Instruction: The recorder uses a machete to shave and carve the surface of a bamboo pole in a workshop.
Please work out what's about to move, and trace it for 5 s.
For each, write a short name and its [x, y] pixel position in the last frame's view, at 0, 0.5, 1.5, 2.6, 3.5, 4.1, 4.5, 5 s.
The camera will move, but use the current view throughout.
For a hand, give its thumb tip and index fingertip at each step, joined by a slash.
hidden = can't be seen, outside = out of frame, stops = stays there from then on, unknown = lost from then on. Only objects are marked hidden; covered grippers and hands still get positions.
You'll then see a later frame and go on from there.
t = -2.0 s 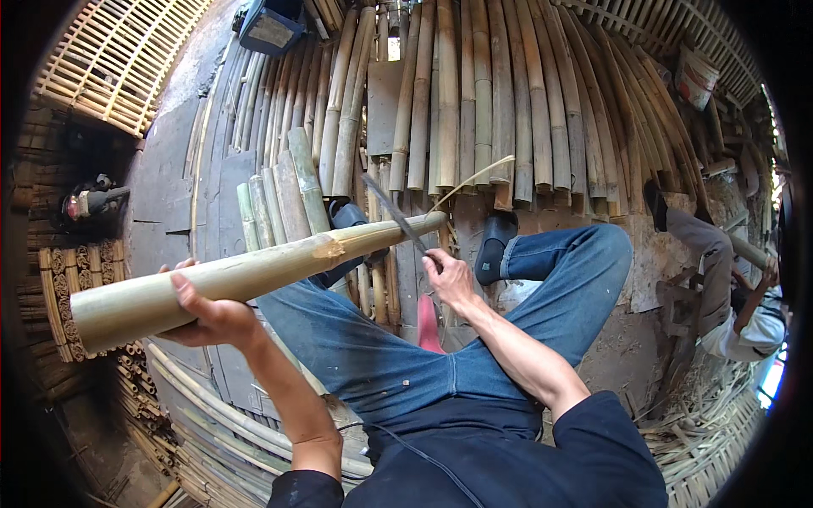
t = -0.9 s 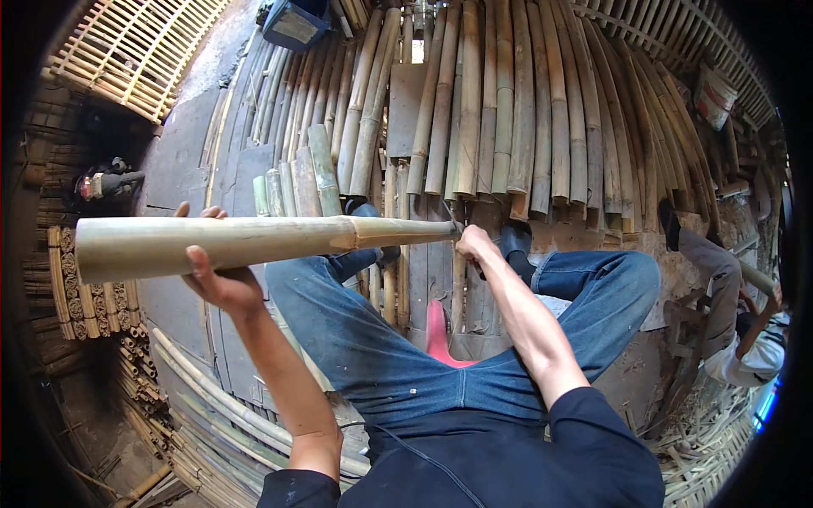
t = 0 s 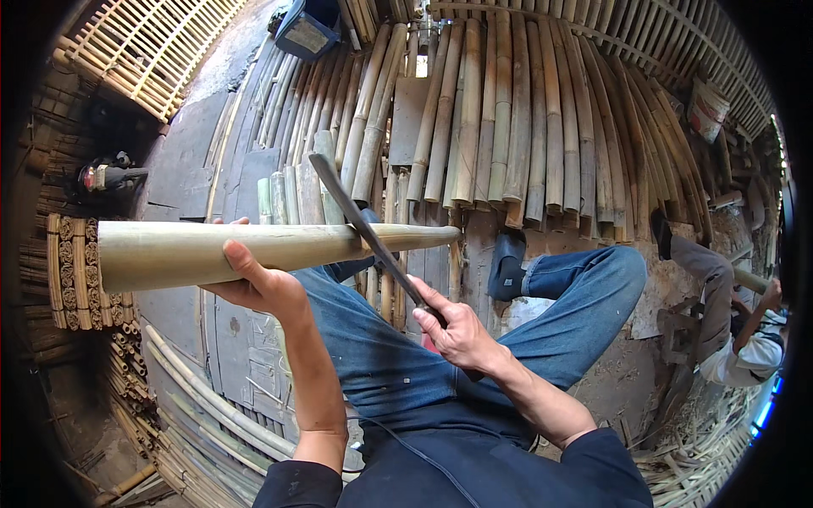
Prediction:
thick pale bamboo pole: [273, 248] [267, 256] [277, 224] [274, 230] [274, 268] [276, 276] [281, 276] [291, 278]
dark steel machete: [386, 258] [395, 261] [470, 233] [408, 258] [375, 250] [379, 251] stops
left hand: [224, 243]/[199, 241] [224, 256]/[202, 250] [232, 216]/[199, 214] [239, 221]/[204, 219] [228, 266]/[194, 272] [240, 284]/[215, 258] [263, 280]/[200, 260] [277, 290]/[202, 256]
right hand: [417, 319]/[414, 277] [419, 318]/[417, 279] [471, 283]/[468, 256] [399, 273]/[399, 214] [400, 279]/[377, 233] [406, 280]/[377, 236] [411, 284]/[385, 237] [417, 285]/[393, 235]

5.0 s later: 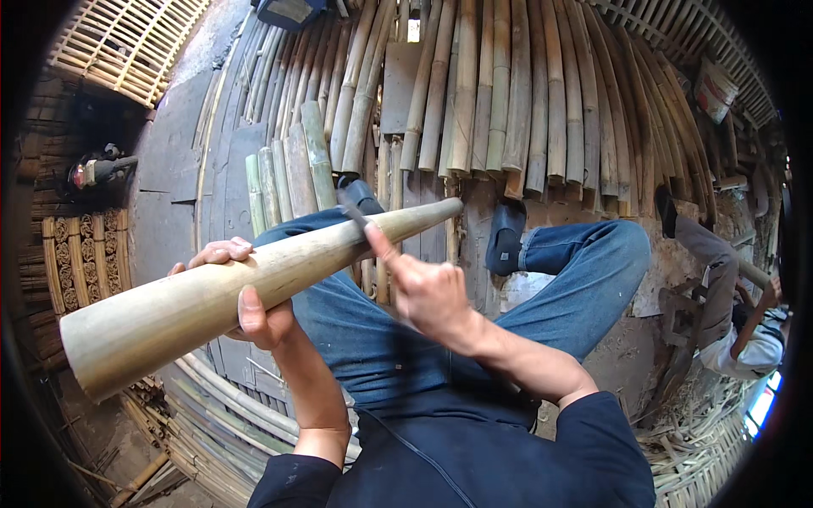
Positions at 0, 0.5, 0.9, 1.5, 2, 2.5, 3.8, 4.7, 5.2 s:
thick pale bamboo pole: [264, 277] [258, 268] [257, 274] [262, 292] [263, 293] [261, 291] [264, 311] [265, 315] [272, 318]
dark steel machete: [371, 236] [353, 251] [425, 281] [409, 283] [408, 280] [396, 280] [411, 278] [424, 280] [401, 289]
left hand: [249, 293]/[170, 262] [219, 272]/[192, 257] [212, 280]/[193, 267] [226, 297]/[202, 284] [229, 293]/[200, 284] [235, 294]/[203, 277] [261, 354]/[205, 300] [259, 362]/[220, 301] [265, 368]/[228, 307]
right hand: [408, 270]/[378, 219] [400, 285]/[370, 238] [408, 238]/[407, 210] [388, 232]/[395, 213] [387, 225]/[394, 206] [385, 227]/[389, 211] [394, 230]/[401, 209] [406, 229]/[412, 238] [378, 247]/[388, 217]

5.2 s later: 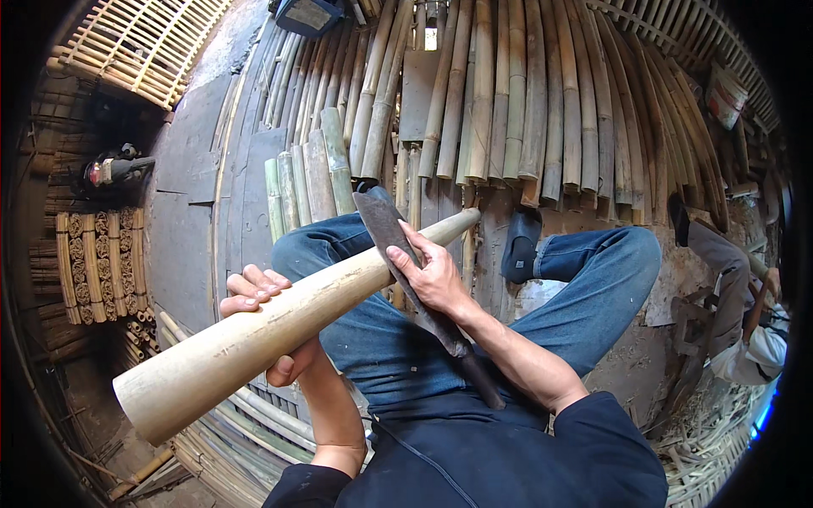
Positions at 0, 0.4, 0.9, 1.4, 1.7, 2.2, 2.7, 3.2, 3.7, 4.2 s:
thick pale bamboo pole: [295, 315] [295, 316] [285, 308] [286, 307] [282, 305] [283, 320] [277, 327] [275, 306] [291, 310] [288, 313]
dark steel machete: [419, 292] [435, 294] [436, 292] [428, 294] [410, 299] [429, 299] [438, 300] [445, 292] [444, 296] [418, 313]
left hand: [286, 363]/[252, 303] [286, 367]/[254, 304] [272, 355]/[247, 294] [267, 347]/[236, 289] [269, 347]/[240, 288] [270, 368]/[243, 312] [282, 371]/[257, 309] [278, 339]/[222, 284] [269, 331]/[225, 292] [269, 338]/[229, 301]
right hand: [398, 251]/[408, 222] [412, 242]/[427, 221] [400, 244]/[414, 224] [404, 244]/[422, 220] [386, 260]/[398, 232] [395, 253]/[412, 232] [404, 253]/[416, 235] [417, 243]/[432, 225] [413, 247]/[424, 231] [391, 271]/[396, 246]

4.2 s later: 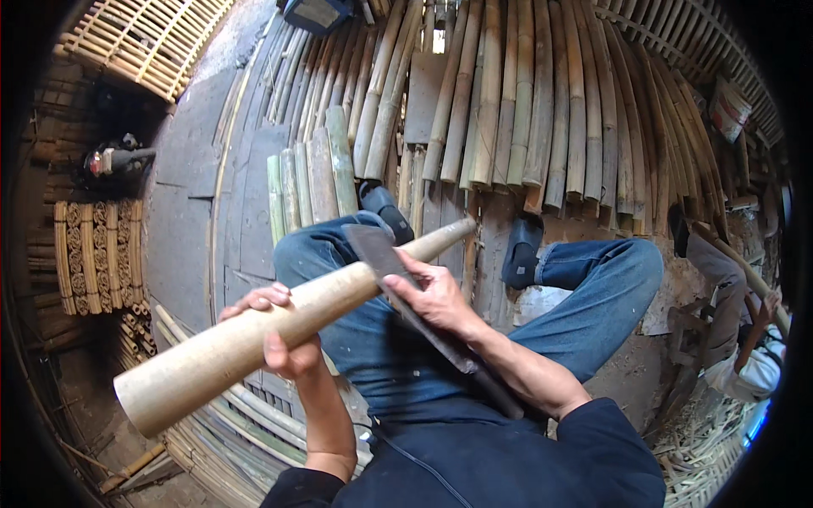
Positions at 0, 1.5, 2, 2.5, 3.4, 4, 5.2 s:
thick pale bamboo pole: [295, 316] [286, 301] [291, 301] [295, 316] [289, 313] [285, 310] [286, 307]
dark steel machete: [422, 317] [413, 312] [444, 304] [443, 303] [445, 303] [441, 302] [425, 310]
left hand: [274, 341]/[233, 302] [262, 309]/[241, 277] [247, 317]/[230, 284] [266, 336]/[237, 298] [273, 347]/[242, 293] [264, 303]/[236, 284] [267, 340]/[234, 291]
right hand: [397, 275]/[401, 249] [394, 277]/[400, 243] [414, 257]/[426, 235] [407, 256]/[422, 233] [414, 256]/[429, 232] [408, 258]/[423, 233] [398, 274]/[407, 246]

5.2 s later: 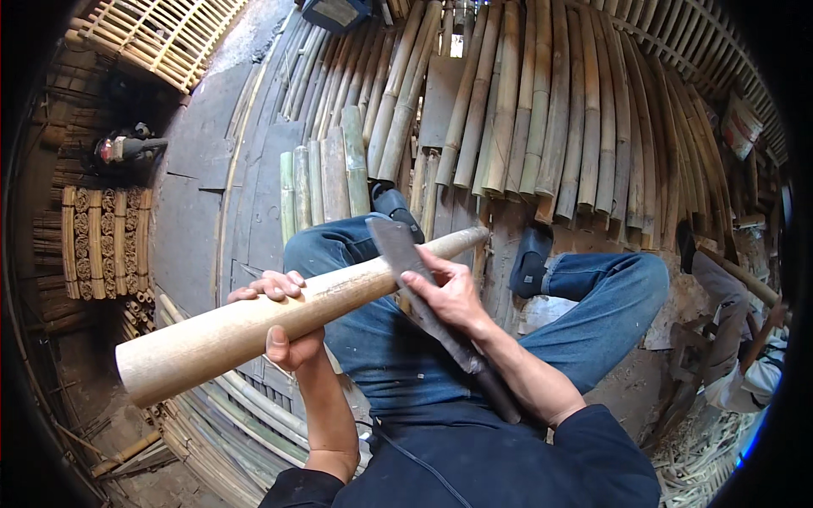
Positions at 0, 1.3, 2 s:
dark steel machete: [434, 315] [456, 306] [422, 327]
left hand: [279, 339]/[248, 289] [247, 302]/[244, 274] [268, 339]/[252, 296]
right hand: [410, 278]/[420, 251] [433, 260]/[450, 235] [401, 290]/[409, 263]

